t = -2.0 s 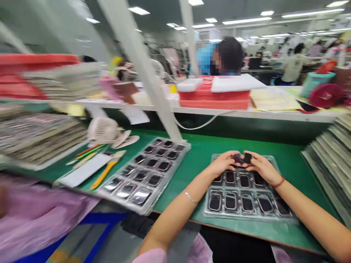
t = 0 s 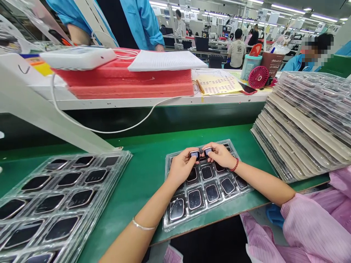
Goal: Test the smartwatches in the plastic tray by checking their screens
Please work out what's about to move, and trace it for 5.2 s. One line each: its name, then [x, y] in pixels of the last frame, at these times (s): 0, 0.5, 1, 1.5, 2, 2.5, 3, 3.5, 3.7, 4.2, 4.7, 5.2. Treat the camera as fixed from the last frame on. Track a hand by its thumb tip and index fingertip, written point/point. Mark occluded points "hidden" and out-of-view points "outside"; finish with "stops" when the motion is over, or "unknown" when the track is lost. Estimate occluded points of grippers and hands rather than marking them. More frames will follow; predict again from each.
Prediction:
left hand: [199, 156]/[199, 151] [198, 156]/[198, 149] [195, 159]/[196, 147] [196, 154]/[198, 149] [196, 154]/[198, 148] [197, 157]/[199, 150] [198, 156]/[200, 151] [198, 157]/[200, 152] [198, 158]/[198, 148] [198, 158]/[197, 148] [198, 158]/[196, 143] [197, 160]/[197, 149]

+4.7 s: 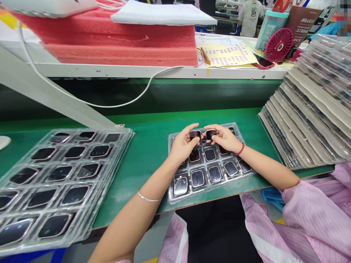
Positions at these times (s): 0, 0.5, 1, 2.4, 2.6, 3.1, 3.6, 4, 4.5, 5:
left hand: [201, 139]/[199, 124] [200, 141]/[201, 131] [195, 145]/[200, 128] [202, 138]/[201, 132] [201, 134]/[201, 135] [201, 136]/[201, 129] [203, 140]/[201, 130] [203, 138]/[202, 134] [203, 141]/[202, 133] [200, 144]/[203, 131]

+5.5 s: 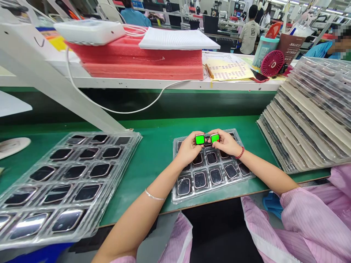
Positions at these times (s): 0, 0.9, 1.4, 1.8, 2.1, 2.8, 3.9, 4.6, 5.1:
square smartwatch with pink case: [200, 140] [197, 140] [197, 141] [189, 132] [194, 133] [200, 140] [200, 140] [197, 142] [180, 143]
square smartwatch with pink case: [215, 138] [210, 137] [211, 138] [216, 128] [214, 129] [212, 138] [211, 138] [211, 139] [196, 136]
left hand: [201, 148]/[204, 135] [202, 145]/[202, 137] [203, 148]/[201, 134] [182, 128]/[199, 137] [191, 133]/[198, 135] [198, 141]/[200, 132] [200, 142]/[201, 135] [202, 147]/[201, 139] [182, 140]/[183, 141]
right hand: [213, 145]/[209, 135] [211, 145]/[203, 135] [210, 147]/[204, 133] [220, 124]/[208, 134] [216, 129]/[209, 132] [212, 142]/[204, 136] [210, 145]/[204, 137] [210, 146]/[204, 138] [191, 137]/[193, 139]

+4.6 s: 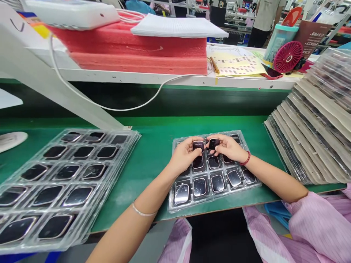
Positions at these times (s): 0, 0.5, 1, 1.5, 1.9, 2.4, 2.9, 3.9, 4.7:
square smartwatch with pink case: [198, 146] [180, 145] stops
square smartwatch with pink case: [214, 144] [198, 138] [206, 138] [120, 138] stops
square smartwatch with pink case: hidden hidden hidden [197, 145] [197, 144] [200, 142] [204, 145] [203, 149] [203, 149]
square smartwatch with pink case: [210, 143] [210, 143] [210, 143] [210, 143] [211, 143] [219, 136] [217, 143] [222, 146] [222, 146]
left hand: [204, 150]/[204, 141] [183, 141]/[183, 142] [207, 141]/[208, 130] [120, 134]/[116, 133] [199, 147]/[197, 144] [201, 141]/[204, 134] [205, 146]/[207, 138] [208, 150]/[208, 144] [210, 150]/[209, 146]
right hand: [213, 150]/[207, 140] [193, 138]/[194, 140] [207, 134]/[207, 133] [208, 139]/[207, 140] [209, 143]/[212, 140] [217, 138]/[213, 133] [219, 146]/[213, 138] [218, 148]/[214, 143] [218, 148]/[214, 144]

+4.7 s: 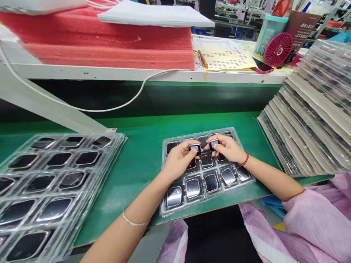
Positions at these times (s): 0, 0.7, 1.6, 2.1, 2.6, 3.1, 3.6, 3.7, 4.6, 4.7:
left hand: [202, 149]/[201, 145] [199, 150]/[199, 141] [199, 149]/[199, 141] [196, 145]/[198, 138] [198, 147]/[199, 142] [199, 148]/[201, 143] [199, 148]/[200, 143] [200, 149]/[200, 143] [199, 152]/[198, 141] [199, 153]/[198, 141]

